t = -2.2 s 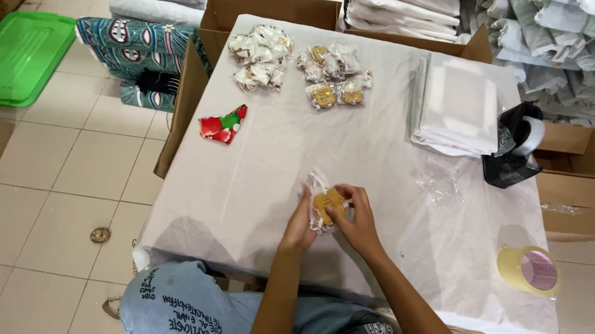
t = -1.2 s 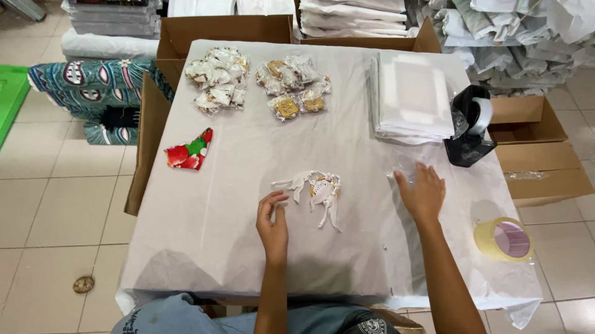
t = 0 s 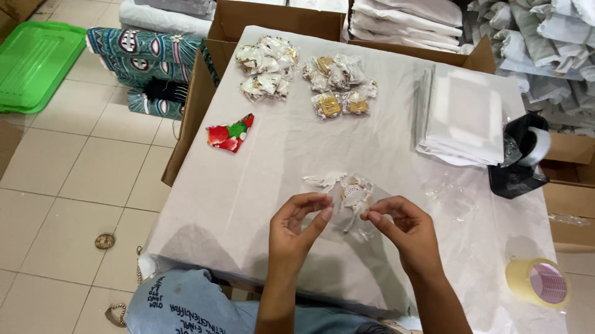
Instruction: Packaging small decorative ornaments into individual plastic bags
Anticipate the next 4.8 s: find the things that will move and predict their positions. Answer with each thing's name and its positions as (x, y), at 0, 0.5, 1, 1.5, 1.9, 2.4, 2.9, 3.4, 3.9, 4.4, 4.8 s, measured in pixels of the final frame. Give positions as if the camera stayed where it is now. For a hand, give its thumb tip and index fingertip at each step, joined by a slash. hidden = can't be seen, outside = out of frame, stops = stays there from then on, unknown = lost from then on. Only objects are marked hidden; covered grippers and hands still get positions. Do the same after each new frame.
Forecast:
small clear plastic bag: (350, 213) (356, 215) (356, 218) (348, 193) (357, 189) (354, 181) (357, 189) (347, 186) (351, 202) stops
left hand: (330, 212)/(325, 198) (343, 226)/(337, 202) (341, 231)/(338, 214) (333, 231)/(341, 224) (324, 221)/(337, 224) (324, 230)/(338, 220) (340, 234)/(342, 218) (336, 237)/(336, 213) (345, 247)/(344, 218) (341, 238)/(346, 222) (337, 237)/(352, 227)
right hand: (370, 216)/(372, 211) (373, 216)/(372, 198) (378, 230)/(371, 205) (378, 223)/(374, 218) (383, 232)/(377, 225) (378, 226)/(374, 219) (387, 221)/(381, 220) (369, 235)/(373, 218) (375, 233)/(374, 226) (373, 246)/(381, 235) (375, 237)/(380, 233)

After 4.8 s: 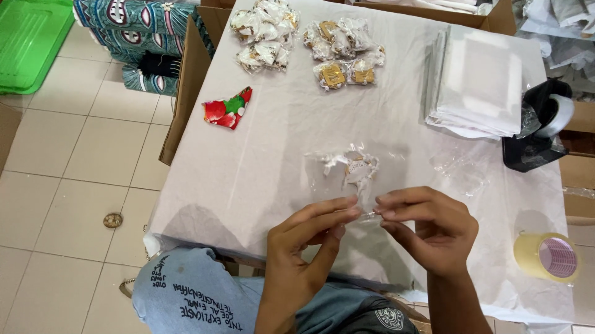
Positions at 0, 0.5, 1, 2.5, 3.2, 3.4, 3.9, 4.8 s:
small clear plastic bag: (356, 182) (353, 180) (349, 178) (344, 158) (347, 161) (347, 160) (342, 161) (344, 173)
left hand: (341, 225)/(358, 214) (358, 234)/(355, 212) (347, 220)/(351, 216) (344, 202)/(348, 186) (346, 200)/(351, 181) (348, 201)/(356, 181) (339, 198)/(326, 176) (331, 199)/(338, 180)
right hand: (382, 222)/(388, 219) (380, 215)/(388, 208) (377, 214)/(387, 208) (369, 198)/(380, 172) (373, 187)/(381, 182) (376, 177)/(394, 169) (384, 177)/(382, 180) (374, 180)/(376, 180)

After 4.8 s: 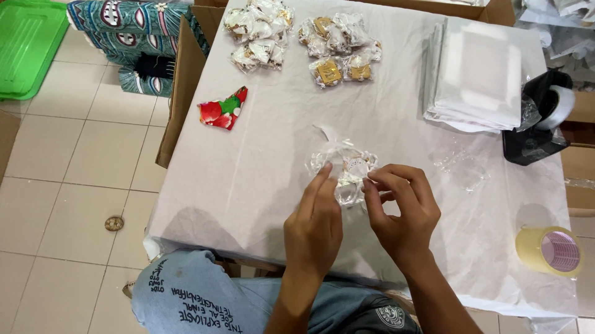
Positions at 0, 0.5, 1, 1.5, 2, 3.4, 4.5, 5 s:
white dreamcatcher ornament with tan tag: (355, 167) (355, 167) (355, 167) (355, 170) (354, 162) (327, 166) (320, 174) (327, 174)
small clear plastic bag: (338, 171) (329, 173) (300, 163) (296, 161) (284, 170) stops
left hand: (327, 198)/(333, 178) (327, 198)/(340, 178) (301, 177)/(306, 164) (302, 180)/(307, 172) (322, 176)/(324, 176) (321, 176)/(311, 168) (313, 173)/(306, 166) (320, 175)/(313, 169)
right hand: (370, 178)/(372, 177) (362, 187)/(356, 187) (371, 172)/(374, 159) (356, 178)/(371, 161) (371, 172)/(366, 172) (388, 164)/(389, 153) (367, 176)/(371, 166) (382, 165)/(391, 160)

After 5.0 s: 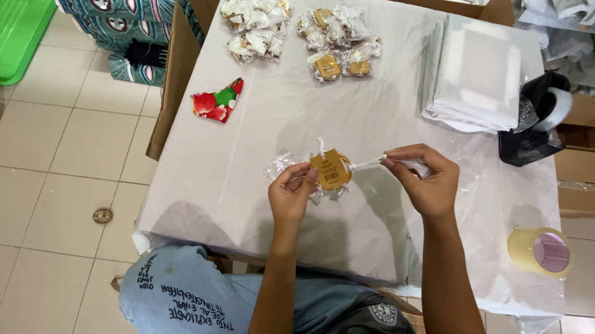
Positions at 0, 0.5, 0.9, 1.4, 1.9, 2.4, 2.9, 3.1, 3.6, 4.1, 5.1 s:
white dreamcatcher ornament with tan tag: (332, 171) (326, 170) (324, 170) (329, 174) (331, 183) (309, 184) (307, 187) (304, 183) (265, 171) stops
left hand: (318, 170)/(311, 164) (312, 169)/(305, 163) (308, 170)/(302, 163) (314, 172)/(308, 165) (319, 181)/(311, 175) (346, 189)/(346, 180) (343, 186)/(343, 183) (341, 182)/(341, 180) (300, 160)/(299, 157) stops
right hand: (383, 161)/(392, 157) (397, 159)/(405, 155) (389, 163)/(398, 152) (382, 165)/(386, 158) (367, 168)/(372, 159) (346, 188)/(350, 181) (350, 185)/(352, 179) (347, 179)/(350, 174) (305, 155)/(305, 150) stops

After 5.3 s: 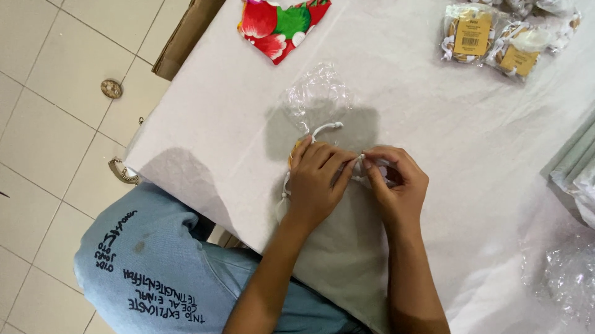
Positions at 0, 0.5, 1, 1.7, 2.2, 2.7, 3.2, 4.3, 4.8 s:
left hand: (355, 161)/(354, 158) (353, 163)/(353, 161) (352, 165)/(351, 164) (350, 169)/(352, 152) (347, 168)/(349, 157) (347, 171)/(349, 156) (348, 172)/(349, 160) (345, 171)/(344, 159) (339, 169)/(338, 166)
right hand: (365, 158)/(367, 157) (360, 160)/(363, 159) (357, 165)/(362, 163) (353, 165)/(361, 163) (351, 166)/(357, 165) (353, 167)/(357, 165) (354, 170)/(362, 162) (348, 171)/(354, 164) (352, 169)/(354, 166)

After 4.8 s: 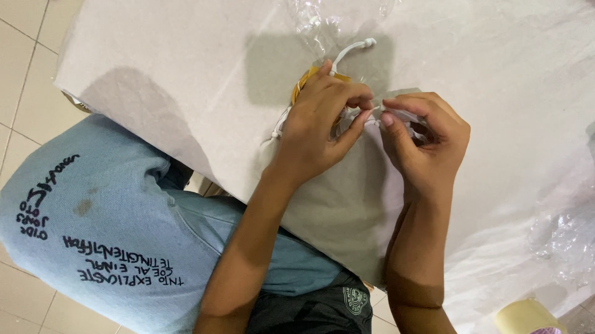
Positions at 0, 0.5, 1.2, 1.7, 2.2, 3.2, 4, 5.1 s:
white dreamcatcher ornament with tan tag: (310, 85) (309, 84) (310, 83) (310, 83) (310, 82) (311, 82) (312, 79) (319, 74)
left hand: (368, 110)/(369, 104) (367, 110)/(370, 106) (373, 118)/(372, 92) (368, 109)/(371, 104) (368, 109)/(371, 103) (374, 111)/(376, 107) (372, 107)/(373, 103) (382, 113)/(381, 101)
right hand: (382, 111)/(386, 107) (380, 109)/(384, 112) (384, 106)/(386, 109) (378, 108)/(382, 113) (381, 109)/(382, 104) (386, 104)/(396, 112) (397, 102)/(393, 101) (401, 106)/(397, 104)

